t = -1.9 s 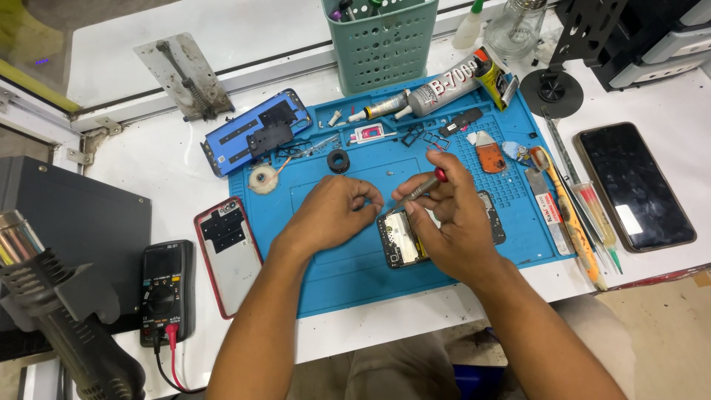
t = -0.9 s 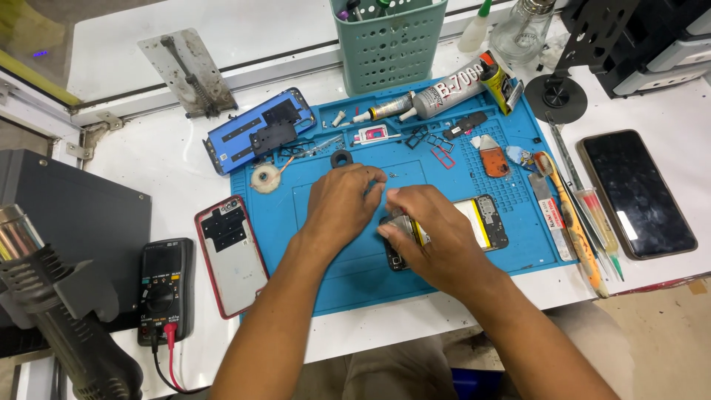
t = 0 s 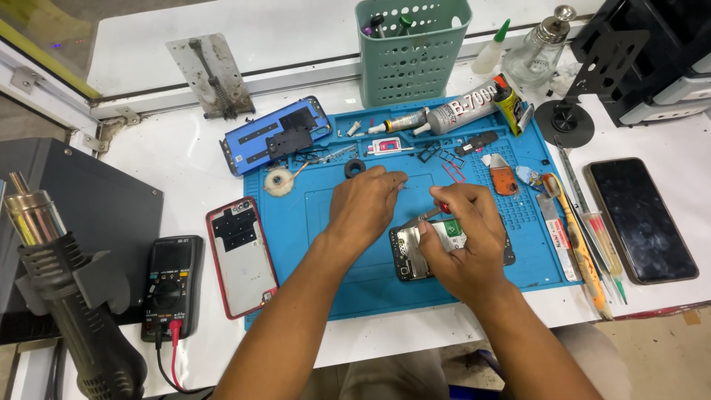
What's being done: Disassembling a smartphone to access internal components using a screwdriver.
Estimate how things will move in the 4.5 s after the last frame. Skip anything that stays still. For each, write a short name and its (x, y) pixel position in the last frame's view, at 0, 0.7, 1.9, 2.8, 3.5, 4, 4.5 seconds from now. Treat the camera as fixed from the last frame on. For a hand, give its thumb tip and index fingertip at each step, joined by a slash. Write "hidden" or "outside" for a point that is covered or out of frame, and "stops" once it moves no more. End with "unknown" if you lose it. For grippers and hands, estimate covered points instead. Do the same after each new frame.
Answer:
red-capped precision screwdriver: (429, 214) (412, 213) (421, 206) (413, 216) (423, 209) stops
left hand: (392, 183)/(403, 181) (383, 183)/(388, 190) (383, 227)/(394, 226) stops
right hand: (426, 216)/(430, 187) (401, 214)/(410, 183) (409, 217)/(423, 177) (411, 220)/(411, 189) (410, 220)/(423, 181) stops

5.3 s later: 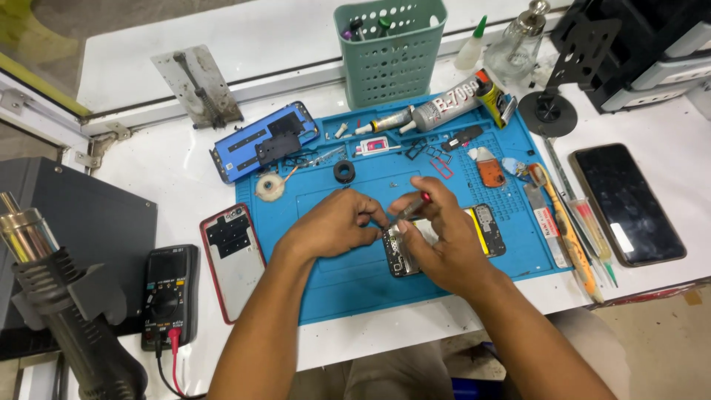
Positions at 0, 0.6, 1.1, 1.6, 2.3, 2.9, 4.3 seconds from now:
red-capped precision screwdriver: (410, 209) (409, 212) (415, 208) (463, 191) (473, 187) stops
left hand: (371, 235)/(387, 230) (370, 237)/(388, 230) (368, 236)/(384, 228) (370, 203)/(380, 200) (390, 189)/(394, 177) (402, 283)/(406, 223) (398, 286)/(401, 229)
right hand: (403, 224)/(416, 179) (405, 224)/(413, 184) (412, 222)/(429, 176) (453, 199)/(507, 156) (462, 194)/(526, 152) (467, 192)/(529, 148) (462, 191)/(523, 148)

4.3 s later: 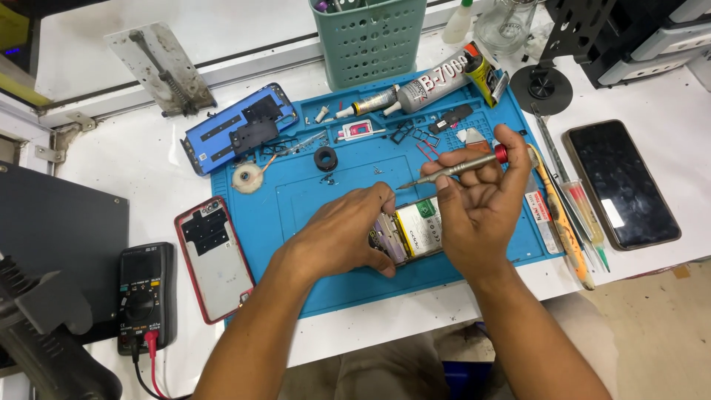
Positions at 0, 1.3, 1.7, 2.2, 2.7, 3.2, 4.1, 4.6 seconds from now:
red-capped precision screwdriver: (455, 169) (516, 202) (511, 201) (505, 200) (508, 200) (514, 199) (498, 205) (540, 192)
silver motherboard cover plate: (388, 239) (373, 219) (284, 145) (275, 154) (273, 157) (286, 158) stops
left hand: (383, 279)/(385, 219) (371, 195)/(382, 190) (260, 147)/(263, 127) (261, 166)/(256, 152) (264, 162)/(252, 160) (403, 285)/(394, 207) (398, 263)/(394, 198) (394, 267)/(392, 195)
right hand: (445, 176)/(507, 127) (517, 223)/(512, 194) (513, 222)/(513, 193) (509, 220)/(510, 190) (511, 220)/(512, 186) (518, 218)/(513, 185) (510, 224)/(510, 202) (543, 214)/(548, 186)

